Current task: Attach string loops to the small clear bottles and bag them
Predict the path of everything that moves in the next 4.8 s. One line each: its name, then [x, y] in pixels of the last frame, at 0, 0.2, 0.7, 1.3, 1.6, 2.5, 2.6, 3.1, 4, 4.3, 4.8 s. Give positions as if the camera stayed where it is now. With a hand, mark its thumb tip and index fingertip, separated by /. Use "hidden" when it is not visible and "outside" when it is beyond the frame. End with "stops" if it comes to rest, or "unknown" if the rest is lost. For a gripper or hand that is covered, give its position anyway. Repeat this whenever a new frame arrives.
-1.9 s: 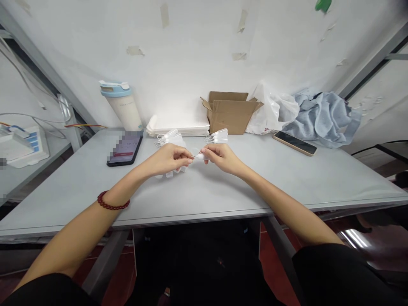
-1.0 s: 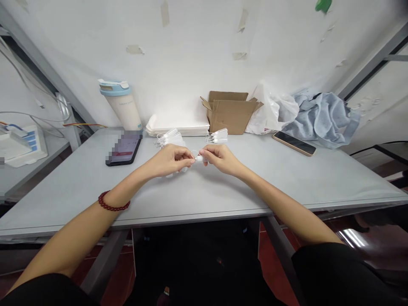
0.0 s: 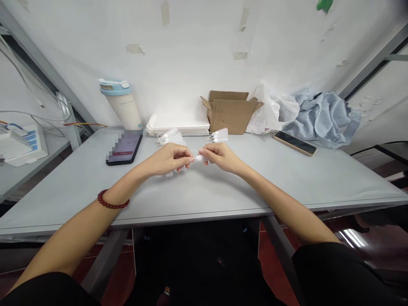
small clear bottle with white cap: [201, 158] [200, 157] [199, 155] [169, 137] [171, 135] [171, 135] [171, 135] hidden hidden hidden hidden
small clear bottle with white cap: hidden hidden hidden [221, 141] [220, 142] [218, 143] [217, 143] [211, 146] [206, 150] stops
left hand: [195, 161]/[191, 168] [194, 160]/[190, 166] [192, 155]/[187, 162] [167, 141]/[159, 149] [164, 145]/[156, 152] [169, 142]/[164, 151] [172, 143]/[167, 152] [185, 150]/[182, 155] [193, 156]/[188, 162] stops
right hand: [199, 150]/[205, 164] [199, 149]/[206, 162] [199, 148]/[203, 160] [222, 144]/[218, 140] [221, 145]/[217, 142] [216, 149]/[220, 146] [216, 147]/[220, 148] [211, 143]/[213, 150] [208, 141]/[215, 156] [207, 142]/[215, 157] [205, 143]/[215, 157]

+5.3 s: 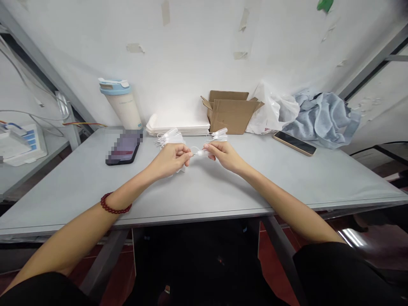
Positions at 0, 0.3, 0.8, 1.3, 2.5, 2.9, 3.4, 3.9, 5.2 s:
small clear bottle with white cap: [203, 153] [202, 154] [202, 154] [201, 153] hidden [171, 132] hidden hidden hidden
small clear bottle with white cap: hidden hidden hidden hidden [220, 145] [216, 148] [209, 152] [208, 155] [207, 155]
right hand: [204, 143]/[213, 158] [202, 145]/[212, 159] [202, 145]/[210, 159] [203, 143]/[211, 159] [222, 147]/[217, 144] [217, 150]/[215, 149] [206, 155]/[204, 153] [203, 159]/[202, 156] [203, 159]/[202, 157]

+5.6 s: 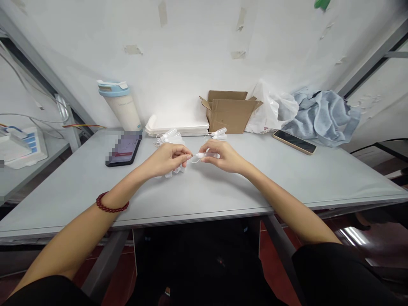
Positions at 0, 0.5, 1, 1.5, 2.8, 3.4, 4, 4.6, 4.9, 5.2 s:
left hand: [193, 157]/[193, 160] [193, 157]/[192, 161] [192, 159]/[193, 162] [194, 161]/[194, 165] [194, 163]/[194, 165] [191, 163]/[193, 169] [190, 161]/[194, 164] [189, 162]/[192, 167] [191, 162]/[193, 166] [183, 145]/[184, 147]

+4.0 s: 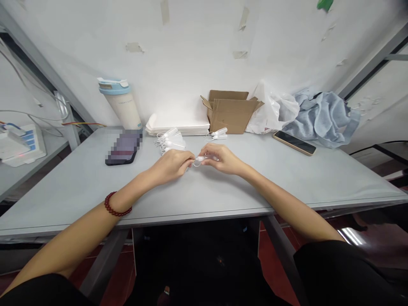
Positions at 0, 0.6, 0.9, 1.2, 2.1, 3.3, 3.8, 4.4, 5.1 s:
small clear bottle with white cap: hidden hidden hidden hidden [219, 136] [210, 146] [207, 150] stops
left hand: [191, 160]/[194, 164] [189, 162]/[193, 166] [192, 161]/[194, 165] [184, 144]/[185, 147] [184, 144]/[185, 147] [193, 154]/[193, 152] [196, 156]/[195, 162] stops
right hand: [200, 162]/[200, 160] [199, 163]/[200, 160] [199, 162]/[200, 160] [199, 158]/[197, 155] [224, 139]/[216, 130] [211, 141]/[211, 148] [208, 146]/[208, 154] stops

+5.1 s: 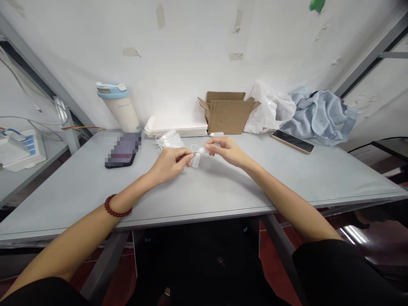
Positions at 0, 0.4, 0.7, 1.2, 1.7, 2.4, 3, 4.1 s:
small clear bottle with white cap: [206, 150] [205, 152] [203, 154] [202, 155] [200, 153] [199, 153] [198, 155] [199, 158]
left hand: [193, 156]/[193, 164] [192, 157]/[192, 165] [191, 159]/[191, 168] [191, 160]/[191, 167] [190, 158]/[190, 163] [188, 158]/[189, 162] [189, 158]/[187, 164] [186, 143]/[184, 150]
right hand: [205, 145]/[206, 153] [204, 149]/[203, 154] [201, 152]/[201, 157] [200, 153]/[200, 157] [201, 151]/[199, 156] [199, 152]/[197, 156] [199, 154]/[197, 157] [196, 160]/[200, 155]

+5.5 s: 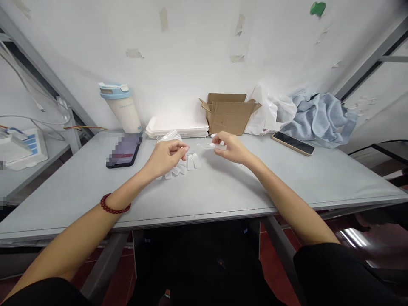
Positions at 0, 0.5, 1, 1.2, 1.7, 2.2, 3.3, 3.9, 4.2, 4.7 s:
small clear bottle with white cap: [218, 146] [213, 150] [210, 154] [209, 155] [210, 154] [209, 156] [206, 155] [207, 155] [207, 157] [208, 153]
left hand: [190, 149]/[189, 152] [194, 155]/[193, 159] [195, 159]/[196, 162] [195, 159]/[196, 162] [195, 159]/[195, 162] [193, 161]/[194, 164] [192, 162]/[193, 166] [192, 161]/[193, 165] [194, 165]/[195, 170] [194, 162]/[195, 164]
right hand: [217, 149]/[214, 147] [211, 153]/[209, 151] [208, 156]/[204, 155] [207, 158]/[203, 157] [207, 156]/[204, 156] [207, 158]/[202, 158] [203, 160]/[198, 159] [203, 158]/[202, 156] [204, 162]/[200, 159] [204, 157]/[201, 155]

